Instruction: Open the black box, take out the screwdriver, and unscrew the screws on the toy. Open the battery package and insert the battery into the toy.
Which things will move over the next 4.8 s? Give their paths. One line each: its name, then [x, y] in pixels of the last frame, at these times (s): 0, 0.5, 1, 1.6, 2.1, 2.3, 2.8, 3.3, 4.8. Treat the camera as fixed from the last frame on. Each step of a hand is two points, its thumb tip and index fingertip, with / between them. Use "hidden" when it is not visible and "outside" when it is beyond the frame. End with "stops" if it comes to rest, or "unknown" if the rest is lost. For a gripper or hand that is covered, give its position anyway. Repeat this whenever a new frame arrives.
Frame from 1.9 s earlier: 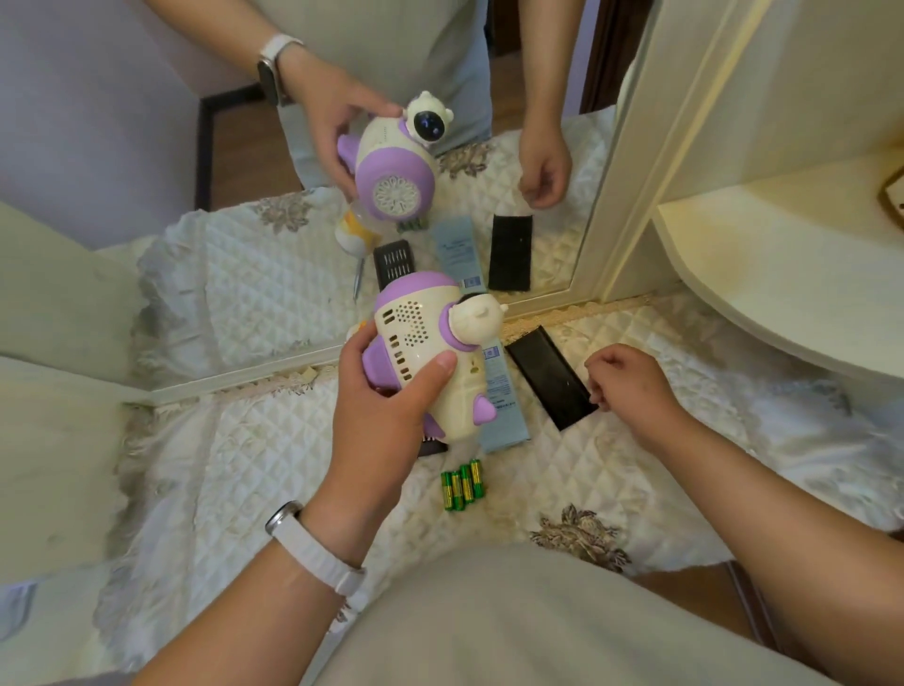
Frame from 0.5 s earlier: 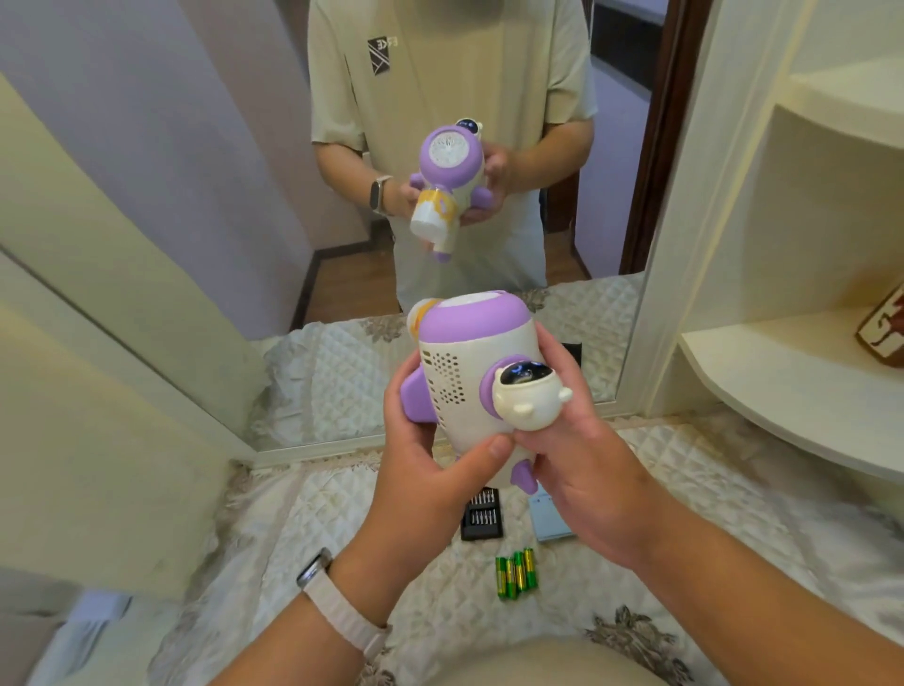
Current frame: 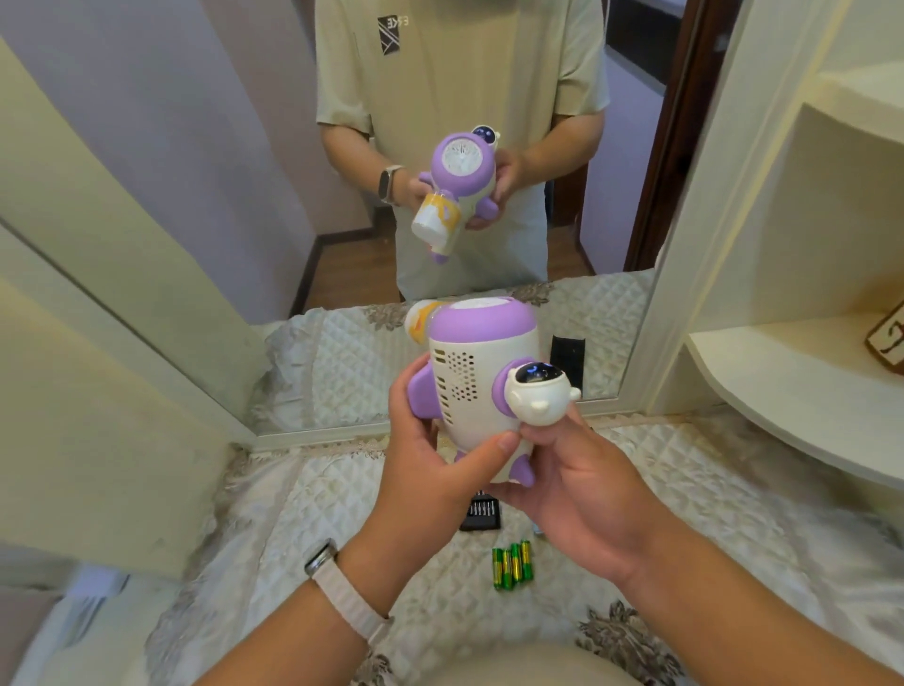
white and purple bubble toy: [483, 379] [487, 422] [506, 452] [495, 446] [467, 445] [447, 461] [331, 483] [328, 479] [494, 442]
white battery cover with purple fin: [521, 467] [526, 488] [540, 514] [534, 498] [517, 481] [509, 475] [463, 519] [454, 558] hidden
bunch of green batteries: hidden hidden hidden hidden hidden [486, 496] [361, 512] [345, 511] hidden
left hand: [512, 441]/[445, 359] [515, 470]/[453, 401] [528, 491]/[485, 440] [512, 467]/[476, 437] [497, 460]/[452, 437] [470, 470]/[432, 454] [341, 491]/[318, 483] [329, 489]/[317, 474] [501, 520]/[469, 409]
right hand: [505, 427]/[490, 362] [512, 450]/[478, 409] [528, 465]/[490, 446] [522, 459]/[503, 459] [499, 481]/[520, 481] [508, 484]/[494, 486] [459, 526]/[466, 534] [445, 553]/[454, 570] [513, 461]/[481, 456]

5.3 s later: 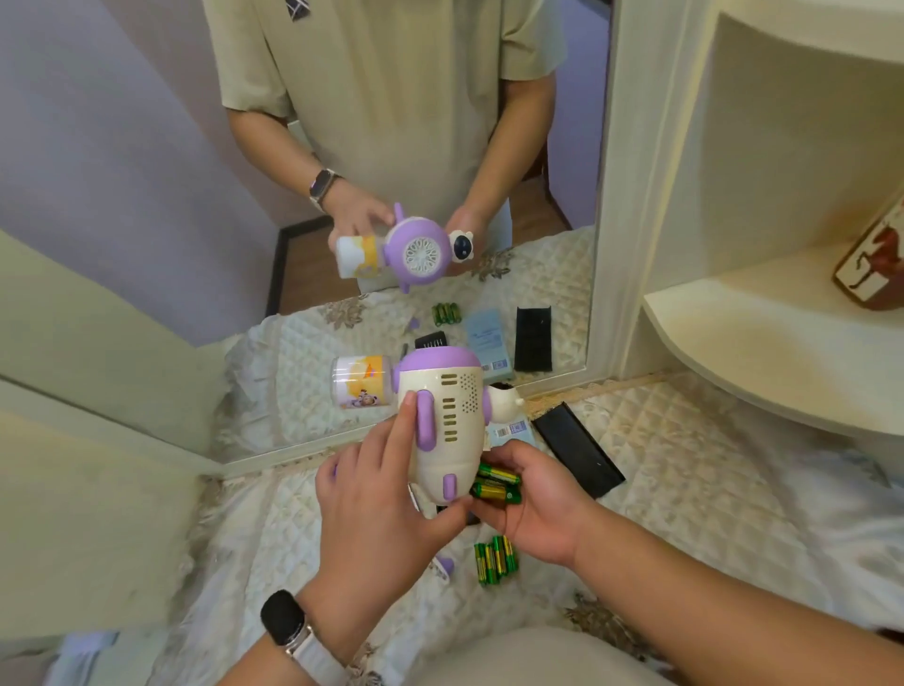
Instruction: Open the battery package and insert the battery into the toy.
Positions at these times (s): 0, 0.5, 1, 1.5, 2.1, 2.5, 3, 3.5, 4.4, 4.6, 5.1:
white and purple bubble toy: [441, 419] [422, 421] [420, 450] [396, 453] [386, 465] [368, 478] [350, 499] [342, 501] stops
bunch of green batteries: [496, 484] [487, 484] [457, 508] [442, 510] [450, 511] [450, 522] [473, 511] [473, 516] [601, 508] [604, 499] [583, 478]
light blue cardboard box: [511, 436] [511, 436] [511, 436] [511, 436] [511, 436] [511, 436] [511, 436] [511, 436] [523, 464] [529, 464] [506, 440]
left hand: [462, 501]/[413, 391] [461, 493]/[391, 393] [433, 529]/[388, 426] [409, 535]/[366, 430] [408, 534]/[354, 448] [397, 537]/[334, 465] [373, 534]/[314, 493] [361, 558]/[337, 540] [534, 458]/[501, 432] [546, 447]/[505, 427] [522, 453]/[486, 407]
right hand: [480, 455]/[458, 459] [478, 452]/[452, 458] [446, 465]/[417, 466] [430, 474]/[403, 473] [437, 488]/[428, 489] [427, 495]/[426, 498] [448, 492]/[441, 495] [447, 495]/[456, 498] [583, 478]/[588, 485] [586, 469]/[589, 475] [558, 441]/[571, 455]

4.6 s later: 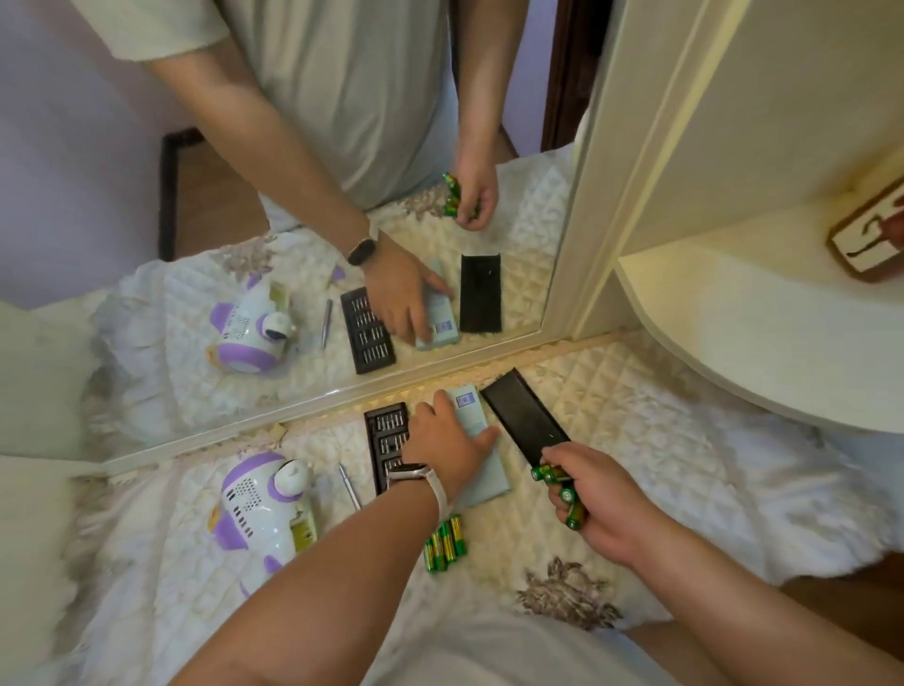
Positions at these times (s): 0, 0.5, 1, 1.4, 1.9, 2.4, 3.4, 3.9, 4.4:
bunch of green batteries: [562, 489] [542, 473] [528, 537] [462, 582] [405, 622] [388, 656] [291, 536] hidden hidden
light blue cardboard box: [477, 441] [453, 422] [414, 498] [381, 551] [345, 572] [323, 588] [283, 581] [284, 602] [283, 584]
left hand: [497, 424]/[450, 400] [472, 440]/[429, 385] [433, 570]/[389, 456] [385, 631]/[356, 522] [336, 651]/[313, 525] [314, 654]/[291, 526] [276, 645]/[254, 534] [288, 662]/[283, 548] [288, 631]/[280, 532]
right hand: [542, 455]/[547, 464] [514, 430]/[528, 449] [458, 471]/[456, 488] [396, 564]/[410, 549] [351, 596]/[374, 600] [344, 584]/[315, 608] [270, 481]/[291, 514] [227, 532]/[271, 540] [236, 548]/[264, 486]

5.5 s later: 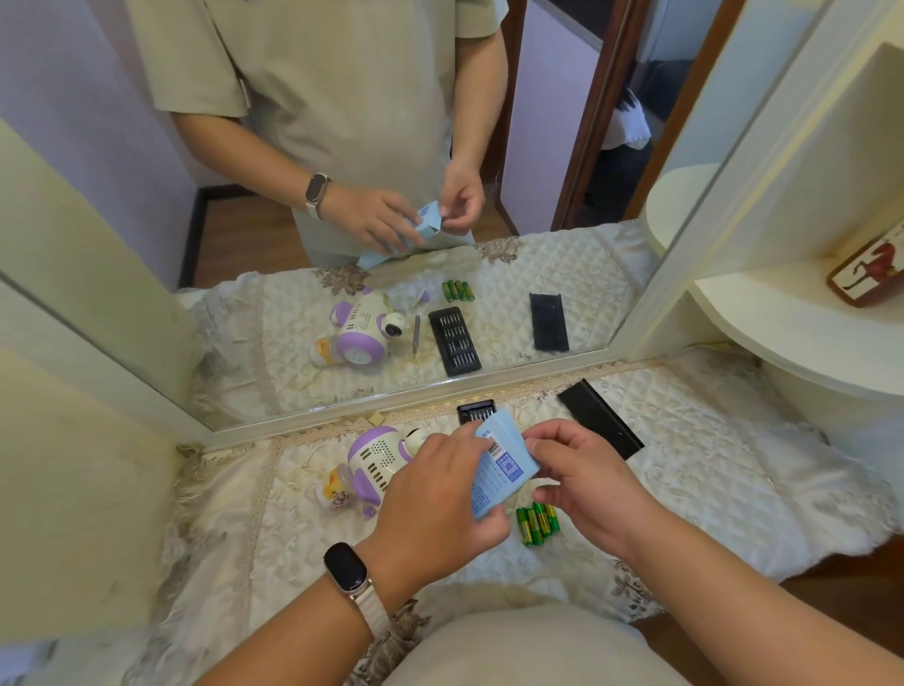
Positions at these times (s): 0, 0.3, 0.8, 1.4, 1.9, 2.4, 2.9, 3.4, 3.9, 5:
light blue cardboard box: [499, 464] [547, 469] [586, 428] [564, 406] [554, 416] [539, 416] stops
green and gold AA battery: [524, 526] [524, 526] [524, 526] [524, 526] [524, 526] [524, 526] [523, 522] [516, 529] [489, 508] [440, 461]
green and gold AA battery: [534, 526] [534, 526] [534, 526] [534, 526] [534, 526] [534, 526] [536, 526] [545, 540] [523, 523] [452, 452]
left hand: [504, 518]/[489, 450] [535, 521]/[533, 456] [585, 476]/[567, 415] [573, 404]/[540, 387] [551, 414]/[526, 397] [504, 521]/[499, 510] [535, 531]/[520, 514] [522, 536]/[516, 530] [488, 504]/[486, 482] [432, 474]/[438, 453]
right hand: [526, 445]/[520, 446] [549, 428]/[542, 446] [586, 397]/[588, 412] [579, 398]/[568, 411] [566, 437]/[555, 423] [563, 501]/[553, 488] [537, 547]/[530, 510] [542, 547]/[544, 535] [515, 524]/[516, 507] [444, 465]/[441, 454]

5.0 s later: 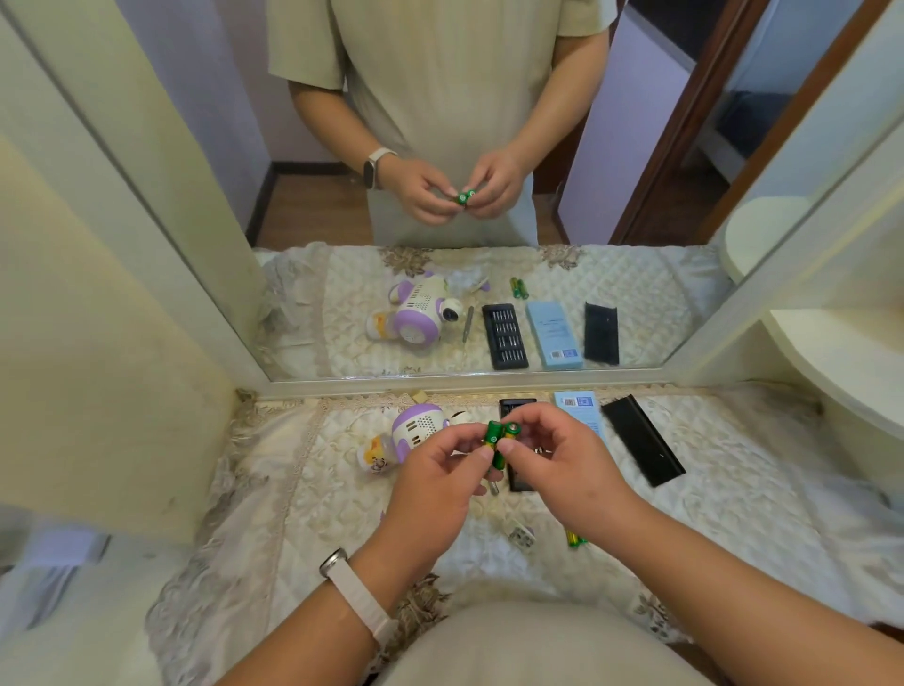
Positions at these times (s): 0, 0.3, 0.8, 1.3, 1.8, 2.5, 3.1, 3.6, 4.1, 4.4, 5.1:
white and purple bubble toy: [420, 431] [420, 431] [420, 431] [420, 431] [420, 431] [427, 452] [427, 448] [471, 436] [479, 434] [481, 438] [500, 438]
green and gold AA battery: [493, 438] [482, 454] [499, 440] [513, 441] [504, 444] [487, 439] [498, 439] [497, 424] [496, 436] [493, 447] [514, 455]
green and gold AA battery: [508, 431] [515, 455] [539, 449] [533, 437] [522, 439] [500, 440] [510, 440] [513, 424] [510, 431] [507, 447] [526, 457]
left hand: [484, 449]/[494, 430] [480, 467]/[491, 442] [500, 444]/[497, 411] [508, 443]/[516, 407] [502, 465]/[497, 413] [442, 466]/[404, 446] [449, 451]/[408, 439] [468, 435]/[459, 427] [474, 436]/[471, 426] [477, 438]/[477, 430] [502, 439]/[489, 435]
right hand: [500, 442]/[500, 430] [508, 447]/[509, 437] [523, 455]/[527, 445] [516, 446]/[515, 439] [501, 449]/[506, 444] [486, 435]/[490, 435] [497, 437]/[500, 434] [495, 427]/[492, 414] [492, 441]/[498, 427] [488, 458]/[497, 435] [585, 519]/[591, 504]

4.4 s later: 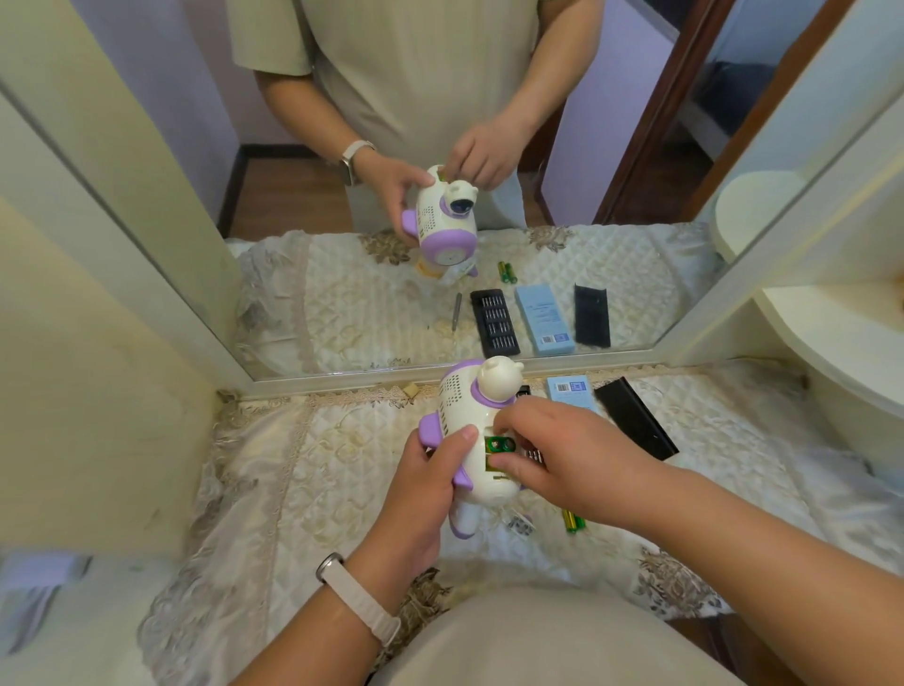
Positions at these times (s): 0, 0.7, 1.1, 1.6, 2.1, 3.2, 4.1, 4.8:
white and purple bubble toy: [477, 431] [509, 426] [533, 433] [520, 440] [565, 386] [700, 342] [528, 347] [641, 346]
green and gold AA battery: [493, 444] [513, 448] [528, 455] [513, 459] [554, 407] [688, 375] [533, 366] [631, 366]
green and gold AA battery: [507, 444] [525, 450] [541, 459] [526, 462] [568, 409] [700, 375] [543, 366] [643, 365]
green and gold AA battery: [569, 521] [569, 521] [569, 521] [569, 521] [569, 521] [569, 521] [567, 507] [705, 432]
green and gold AA battery: [579, 522] [579, 522] [583, 508] [591, 505] [673, 429] [769, 390] [558, 378] [667, 383]
left hand: [475, 435]/[473, 425] [500, 434]/[485, 428] [519, 439]/[505, 433] [504, 444]/[492, 435] [546, 393]/[516, 373] [698, 366]/[611, 341] [529, 351]/[480, 354] [643, 349]/[580, 342]
right hand: [488, 457]/[496, 432] [584, 506]/[589, 490] [567, 519]/[580, 510] [575, 506]/[581, 516] [622, 445]/[636, 417] [718, 403]/[722, 385] [561, 507]/[566, 502] [684, 448]/[701, 436]

